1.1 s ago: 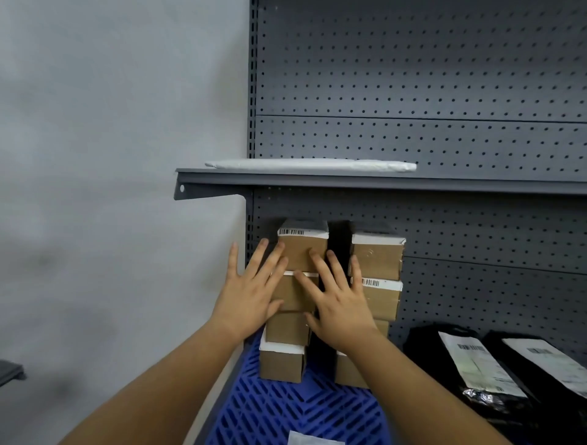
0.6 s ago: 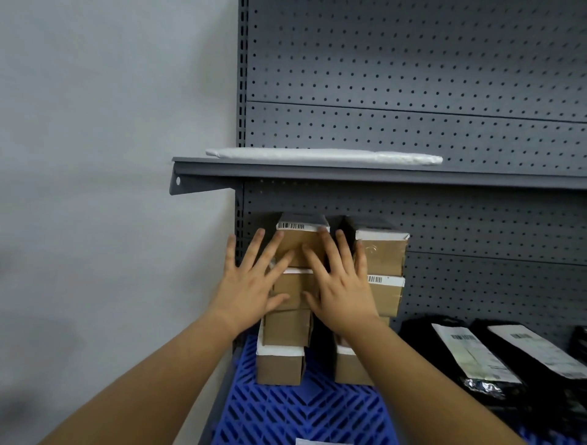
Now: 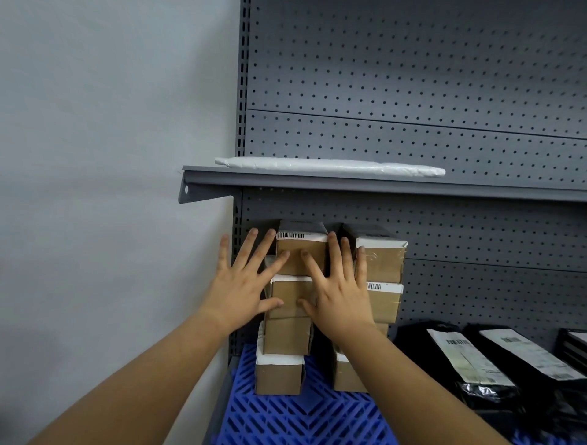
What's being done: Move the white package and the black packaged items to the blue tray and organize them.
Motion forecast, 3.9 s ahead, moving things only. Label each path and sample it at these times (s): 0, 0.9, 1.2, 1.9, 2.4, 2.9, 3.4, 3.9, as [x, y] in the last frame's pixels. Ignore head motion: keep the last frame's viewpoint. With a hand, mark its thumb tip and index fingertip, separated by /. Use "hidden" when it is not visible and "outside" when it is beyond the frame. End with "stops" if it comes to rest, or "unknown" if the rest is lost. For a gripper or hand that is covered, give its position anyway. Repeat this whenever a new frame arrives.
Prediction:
left hand: [284, 300]/[283, 247] [274, 304]/[283, 245] [278, 304]/[288, 248] [267, 351]/[279, 294] [265, 350]/[279, 295] [264, 374]/[281, 308] [287, 369]/[290, 305] [280, 362]/[286, 303]
right hand: [301, 304]/[309, 249] [301, 303]/[308, 251] [307, 299]/[307, 246] [301, 339]/[297, 288] [297, 335]/[294, 285] [300, 332]/[295, 285] [299, 333]/[296, 284] [302, 356]/[297, 298]

